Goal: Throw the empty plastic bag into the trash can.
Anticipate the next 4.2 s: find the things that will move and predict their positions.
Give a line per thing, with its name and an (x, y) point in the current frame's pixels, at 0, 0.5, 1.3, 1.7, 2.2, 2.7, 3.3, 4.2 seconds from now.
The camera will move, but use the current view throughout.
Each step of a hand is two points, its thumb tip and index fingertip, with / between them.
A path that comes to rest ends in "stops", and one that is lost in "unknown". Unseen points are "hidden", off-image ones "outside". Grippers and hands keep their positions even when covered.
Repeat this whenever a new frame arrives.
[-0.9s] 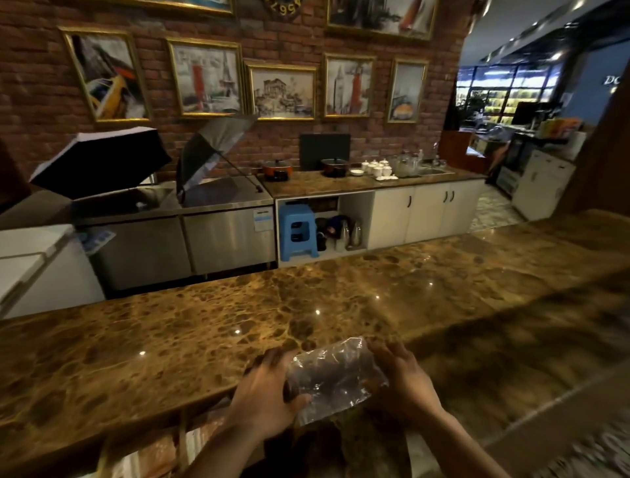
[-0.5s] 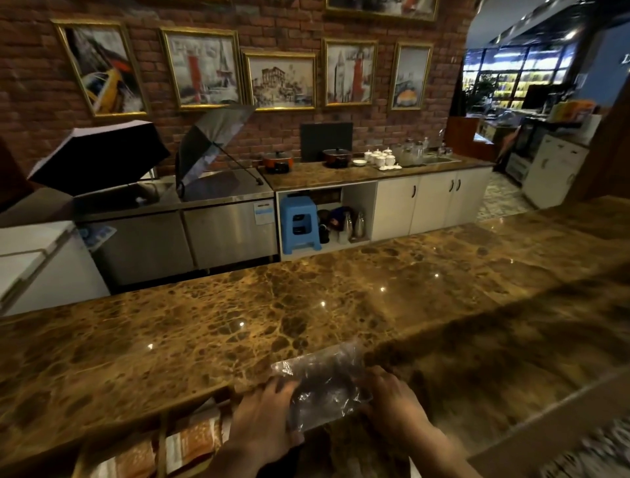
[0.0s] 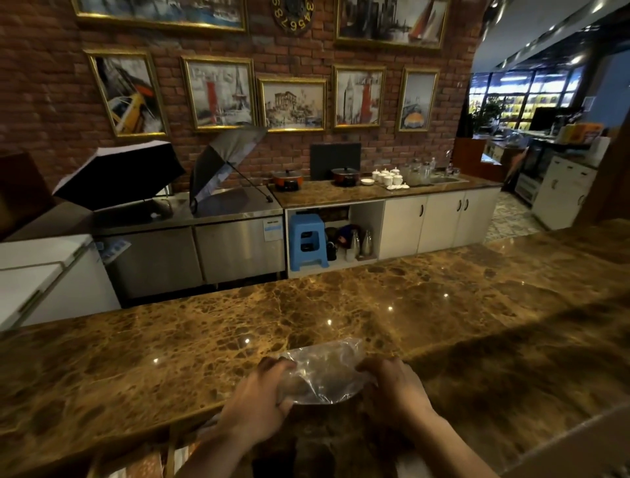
clear empty plastic bag: (321, 373) (295, 273) outside hidden hidden hidden hidden outside
left hand: (298, 404)/(301, 362) (255, 298)/(264, 257) outside unknown
right hand: (369, 381)/(354, 366) (340, 287)/(329, 267) (54, 297)/(36, 274) outside unknown

